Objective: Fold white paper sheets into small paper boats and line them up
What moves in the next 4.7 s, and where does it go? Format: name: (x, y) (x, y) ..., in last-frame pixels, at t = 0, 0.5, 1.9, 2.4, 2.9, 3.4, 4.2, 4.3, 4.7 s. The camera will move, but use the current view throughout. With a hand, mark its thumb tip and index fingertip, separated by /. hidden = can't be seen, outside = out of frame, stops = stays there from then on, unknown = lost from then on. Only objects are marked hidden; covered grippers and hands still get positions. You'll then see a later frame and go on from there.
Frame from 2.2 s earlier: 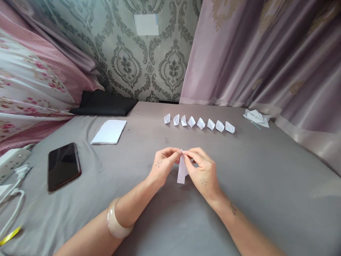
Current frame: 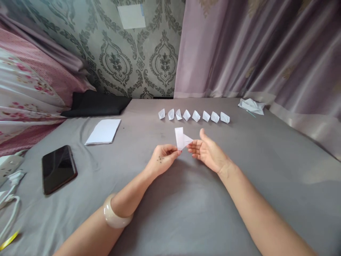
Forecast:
white folded paper: (182, 140) (185, 143) (177, 141) (177, 141) (178, 143) (180, 146) (179, 154) (179, 155) (181, 157)
left hand: (182, 151)/(182, 155) (186, 158)/(182, 163) (174, 141)/(177, 140) (176, 141)/(179, 138) (177, 143)/(180, 138) (179, 144)/(182, 139) (176, 141)/(178, 141) (177, 141)/(178, 141) (178, 143)/(178, 145)
right hand: (196, 133)/(188, 145) (183, 148)/(182, 149) (183, 149)/(178, 138) (180, 150)/(177, 136) (182, 144)/(176, 139) (183, 142)/(178, 145) (175, 149)/(174, 144) (175, 148)/(174, 146) (179, 144)/(177, 144)

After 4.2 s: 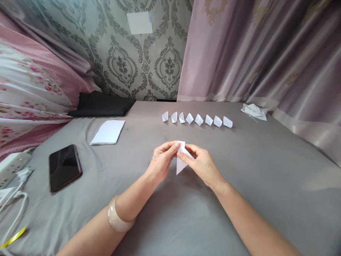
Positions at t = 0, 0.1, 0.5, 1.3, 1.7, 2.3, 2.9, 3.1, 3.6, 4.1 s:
white folded paper: (182, 158) (182, 159) (184, 161) (180, 164) (178, 166) (179, 164) (181, 164) (183, 163) (185, 164) (189, 158)
left hand: (180, 144)/(182, 145) (181, 145)/(182, 145) (182, 146)/(181, 148) (179, 148)/(179, 151) (180, 147)/(177, 152) (182, 146)/(179, 151) (183, 147)/(180, 152) (183, 149)/(181, 151) (183, 149)/(181, 152) (188, 152)/(187, 152)
right hand: (179, 152)/(178, 147) (179, 152)/(177, 149) (183, 148)/(181, 147) (184, 152)/(178, 150) (184, 160)/(177, 155) (182, 150)/(177, 154) (181, 152)/(180, 154) (183, 150)/(181, 153) (182, 151)/(182, 155) (190, 148)/(188, 149)

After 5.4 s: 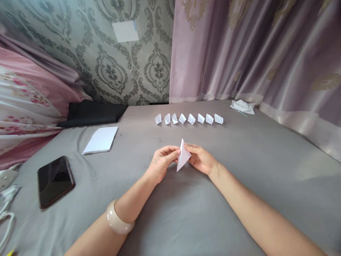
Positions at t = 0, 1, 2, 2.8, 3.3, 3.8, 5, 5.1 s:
white folded paper: (183, 155) (175, 149) (171, 150) (176, 158) (180, 162) (176, 157) (181, 155) (182, 155)
left hand: (182, 152)/(181, 152) (170, 154)/(172, 150) (172, 152)/(175, 145) (179, 153)/(175, 143) (179, 153)/(184, 153) (178, 149)/(179, 151) (180, 152)/(178, 155) (180, 151)/(178, 156)
right hand: (185, 146)/(183, 149) (177, 155)/(178, 154) (180, 154)/(180, 161) (181, 148)/(179, 151) (182, 151)/(182, 154) (178, 151)/(175, 152) (178, 157)/(177, 156) (178, 158)/(178, 157)

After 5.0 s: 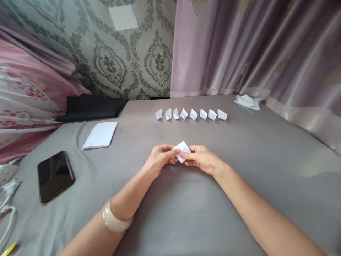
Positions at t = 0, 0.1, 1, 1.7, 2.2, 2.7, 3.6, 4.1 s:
left hand: (181, 149)/(179, 152) (181, 148)/(179, 152) (183, 151)/(178, 155) (177, 147)/(174, 153) (171, 151)/(175, 149) (172, 155)/(173, 155) (169, 150)/(169, 155) (169, 151)/(169, 155)
right hand: (179, 154)/(178, 153) (179, 155)/(179, 153) (180, 148)/(180, 149) (178, 145)/(176, 149) (181, 151)/(173, 149) (182, 158)/(177, 154) (183, 150)/(183, 154) (182, 150)/(183, 154)

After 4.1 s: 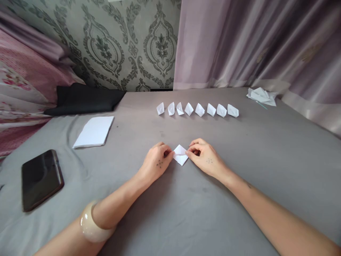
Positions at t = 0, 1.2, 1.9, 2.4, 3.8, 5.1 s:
white folded paper: (181, 155) (181, 155) (181, 155) (181, 155) (179, 155) (185, 149)
left hand: (172, 152)/(171, 158) (170, 156)/(182, 153) (172, 158)/(180, 156) (172, 160)/(174, 163) (171, 158)/(177, 160) (182, 153)/(182, 153)
right hand: (187, 152)/(188, 157) (186, 149)/(192, 157) (194, 162)/(183, 157) (185, 164)/(180, 154) (183, 152)/(183, 155) (185, 155)/(184, 149)

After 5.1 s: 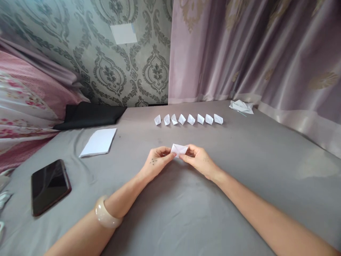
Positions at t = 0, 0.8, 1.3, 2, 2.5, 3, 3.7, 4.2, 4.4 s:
white folded paper: (179, 150) (176, 155) (176, 154) (176, 153) (176, 154) (177, 154) (175, 153) stops
left hand: (176, 153)/(177, 154) (171, 159)/(171, 161) (170, 154)/(170, 157) (169, 154)/(168, 158) (169, 155)/(168, 156) (170, 155)/(179, 155) (168, 155)/(171, 150) (166, 156)/(170, 150) (165, 155)/(171, 155)
right hand: (179, 155)/(178, 151) (184, 158)/(181, 161) (183, 154)/(182, 159) (182, 154)/(183, 159) (181, 154)/(183, 159) (188, 151)/(184, 150) (175, 165)/(173, 155) (174, 165)/(173, 153) (172, 163)/(174, 152)

